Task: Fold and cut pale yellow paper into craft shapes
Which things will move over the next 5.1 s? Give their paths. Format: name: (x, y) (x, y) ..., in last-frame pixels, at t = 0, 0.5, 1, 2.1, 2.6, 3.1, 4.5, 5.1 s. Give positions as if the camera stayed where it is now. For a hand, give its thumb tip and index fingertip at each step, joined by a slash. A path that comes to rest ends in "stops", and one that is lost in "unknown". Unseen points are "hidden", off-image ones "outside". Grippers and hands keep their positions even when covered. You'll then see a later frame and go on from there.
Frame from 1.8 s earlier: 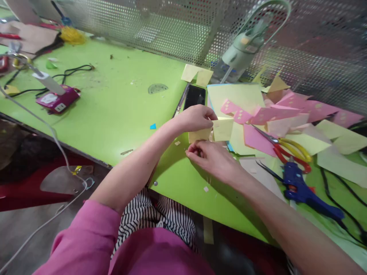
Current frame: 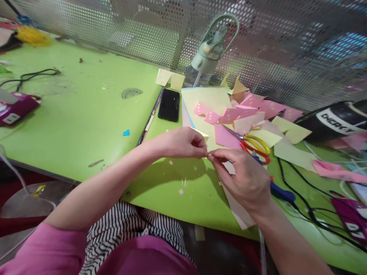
folded pale yellow paper shape: (201, 135) (201, 135) (201, 135) (188, 149) (191, 146) (217, 126) (217, 129) (217, 143)
left hand: (203, 154)/(201, 156) (202, 154)/(202, 156) (194, 132)/(195, 129) (189, 147)/(190, 145) (190, 144)/(191, 142) (213, 128)/(205, 135) (218, 138)/(212, 136) (194, 138)/(191, 139)
right hand: (213, 158)/(207, 152) (210, 158)/(217, 151) (205, 148)/(213, 149) (199, 148)/(209, 151) (211, 145)/(225, 139) (227, 139)/(223, 140) (224, 144)/(220, 146) (223, 145)/(218, 146)

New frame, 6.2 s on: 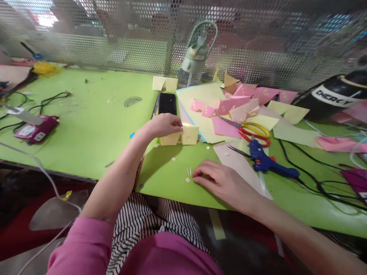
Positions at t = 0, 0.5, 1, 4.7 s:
blue hot glue gun: (265, 161) (262, 157) (294, 151) (268, 158)
right hand: (193, 176)/(192, 180) (269, 162)/(260, 148) (282, 159)/(291, 156) (251, 166)/(269, 149)

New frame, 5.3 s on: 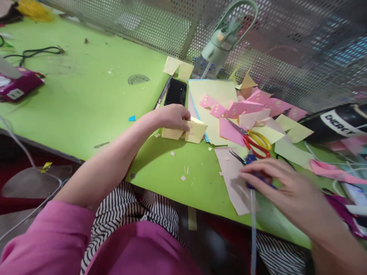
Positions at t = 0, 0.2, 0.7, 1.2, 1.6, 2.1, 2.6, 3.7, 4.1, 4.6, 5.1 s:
folded pale yellow paper shape: (186, 131) (186, 131) (186, 131) (188, 129) (187, 129) (191, 110) (192, 115) (198, 122) (198, 122) (200, 122) (199, 126)
blue hot glue gun: (254, 168) (306, 190) stops
left hand: (187, 129)/(186, 128) (187, 129)/(186, 128) (186, 129)/(187, 128) (186, 129)/(187, 127) (187, 125)/(187, 125) (189, 109)/(188, 111) (191, 115)/(190, 116) (200, 124)/(199, 124) (202, 123)/(200, 125) (201, 122)/(200, 124) (200, 124)/(196, 124)
right hand: (242, 175)/(242, 174) (195, 173)/(193, 175) (181, 155)/(180, 157) (175, 151)/(176, 154) (202, 149)/(204, 151) (219, 154)/(224, 152) (212, 142)/(222, 141) (210, 126)/(224, 127) (211, 127)/(225, 127) (219, 126)/(231, 128) (219, 126)/(217, 125)

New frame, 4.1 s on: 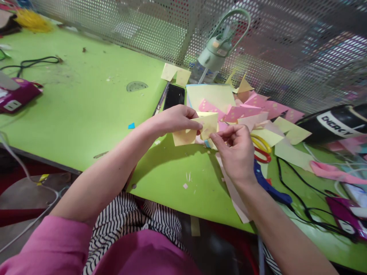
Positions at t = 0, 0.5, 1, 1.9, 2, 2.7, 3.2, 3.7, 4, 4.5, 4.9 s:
folded pale yellow paper shape: (197, 128) (199, 128) (199, 132) (227, 117) (224, 120) (226, 113) (225, 112) (222, 111) (219, 117) (230, 114) (224, 122)
left hand: (200, 129)/(199, 131) (200, 128)/(199, 130) (199, 131)/(195, 131) (238, 134)/(224, 136) (237, 136)/(224, 135) (236, 131)/(231, 126) (237, 131)/(232, 123) (232, 128)/(227, 121) (228, 133)/(223, 127) (208, 117)/(201, 112) (214, 119)/(200, 115)
right hand: (210, 133)/(224, 133) (218, 132)/(230, 134) (218, 132)/(215, 131) (249, 127)/(243, 127) (249, 128)/(243, 126) (238, 140)/(246, 125) (233, 140)/(243, 121) (239, 138)/(245, 122) (239, 130)/(239, 123) (247, 122)/(244, 120) (236, 127)/(230, 123)

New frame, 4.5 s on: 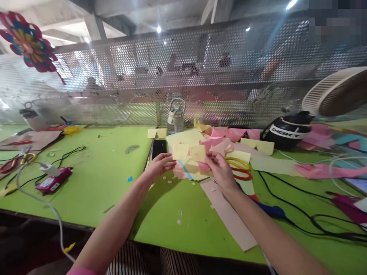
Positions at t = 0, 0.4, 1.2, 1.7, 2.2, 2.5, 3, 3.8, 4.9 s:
folded pale yellow paper shape: (189, 152) (188, 158) (189, 159) (187, 156) (204, 166) (211, 166) (193, 139) stops
folded pink paper shape with dots: (187, 149) (187, 149) (187, 149) (187, 149) (187, 149) (187, 149) (187, 149) (187, 149) (242, 157)
left hand: (176, 158)/(172, 156) (179, 159)/(172, 157) (179, 161)/(174, 160) (177, 158)/(172, 158) (192, 166)/(186, 164) (195, 172)/(192, 166) (193, 182)/(198, 180) (193, 240)/(192, 242) unknown

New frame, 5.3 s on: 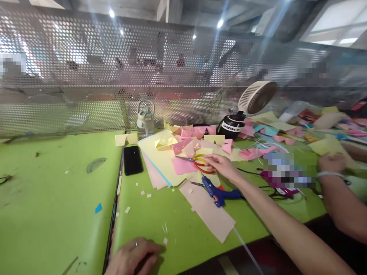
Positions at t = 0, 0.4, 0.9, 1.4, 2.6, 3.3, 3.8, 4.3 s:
blue hot glue gun: (217, 194) (217, 194) (212, 192) (216, 192) (214, 171) (221, 174) (227, 177) (227, 177)
red and yellow scissors: (199, 163) (199, 163) (199, 163) (199, 163) (199, 163) (207, 166) (215, 170) (215, 170)
right hand: (205, 157)/(205, 156) (173, 186)/(170, 178) (209, 202)/(212, 191) (232, 199)/(219, 190) (214, 162)/(214, 159) (202, 166)/(204, 166) (174, 179)/(174, 174) (168, 170)/(176, 173)

